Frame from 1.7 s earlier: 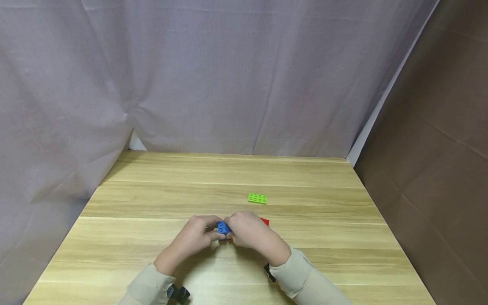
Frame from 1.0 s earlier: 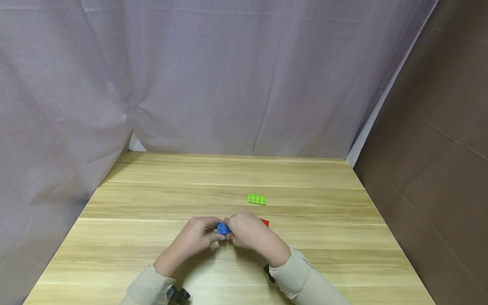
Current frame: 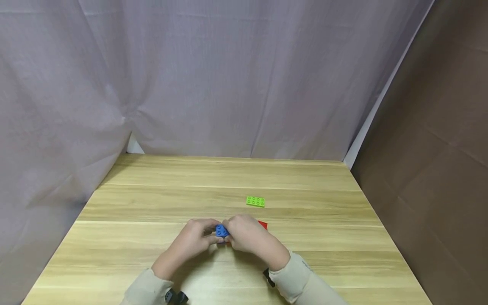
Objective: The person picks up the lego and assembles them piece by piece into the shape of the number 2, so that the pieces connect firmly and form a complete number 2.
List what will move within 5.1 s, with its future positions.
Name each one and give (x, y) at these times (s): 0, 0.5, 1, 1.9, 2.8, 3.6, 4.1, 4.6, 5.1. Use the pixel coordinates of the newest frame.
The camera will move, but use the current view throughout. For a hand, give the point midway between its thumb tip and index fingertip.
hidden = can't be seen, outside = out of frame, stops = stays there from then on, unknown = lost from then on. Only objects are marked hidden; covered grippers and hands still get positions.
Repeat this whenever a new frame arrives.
red square lego brick: (264, 225) (264, 225) (264, 225) (263, 229) (256, 227) (249, 220) (249, 218) (243, 222) (242, 224)
right hand: (237, 234) (236, 229) (253, 224) (268, 232) (262, 228) (254, 222) (253, 220) (247, 225) (246, 227)

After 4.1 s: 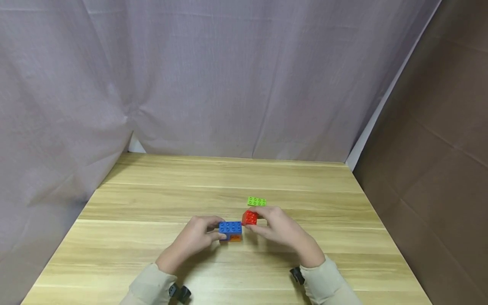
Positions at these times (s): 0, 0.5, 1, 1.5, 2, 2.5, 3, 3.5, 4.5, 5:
red square lego brick: (249, 219) (243, 223) (242, 225) (240, 224) (239, 224) stops
right hand: (254, 221) (248, 226) (246, 228) (245, 227) stops

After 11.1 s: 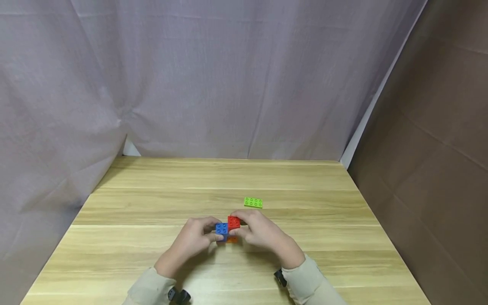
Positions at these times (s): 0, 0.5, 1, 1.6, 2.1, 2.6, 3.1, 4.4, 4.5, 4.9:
right hand: (238, 226) (237, 225) (237, 226) (237, 225) (237, 226) (237, 224) (243, 221) (257, 209) (257, 207) (261, 203)

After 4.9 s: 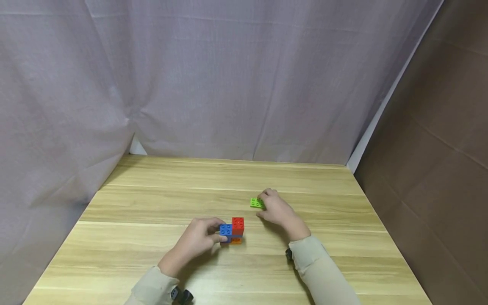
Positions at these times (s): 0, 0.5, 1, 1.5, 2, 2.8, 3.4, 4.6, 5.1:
lime green lego plate: (257, 202) (256, 204) (256, 205) (254, 203) (254, 198) (249, 200) (247, 201) (240, 211) (237, 215)
right hand: (266, 205) (266, 206) (265, 206) (263, 204) (262, 199) (258, 202) (255, 204) (250, 213) (246, 218)

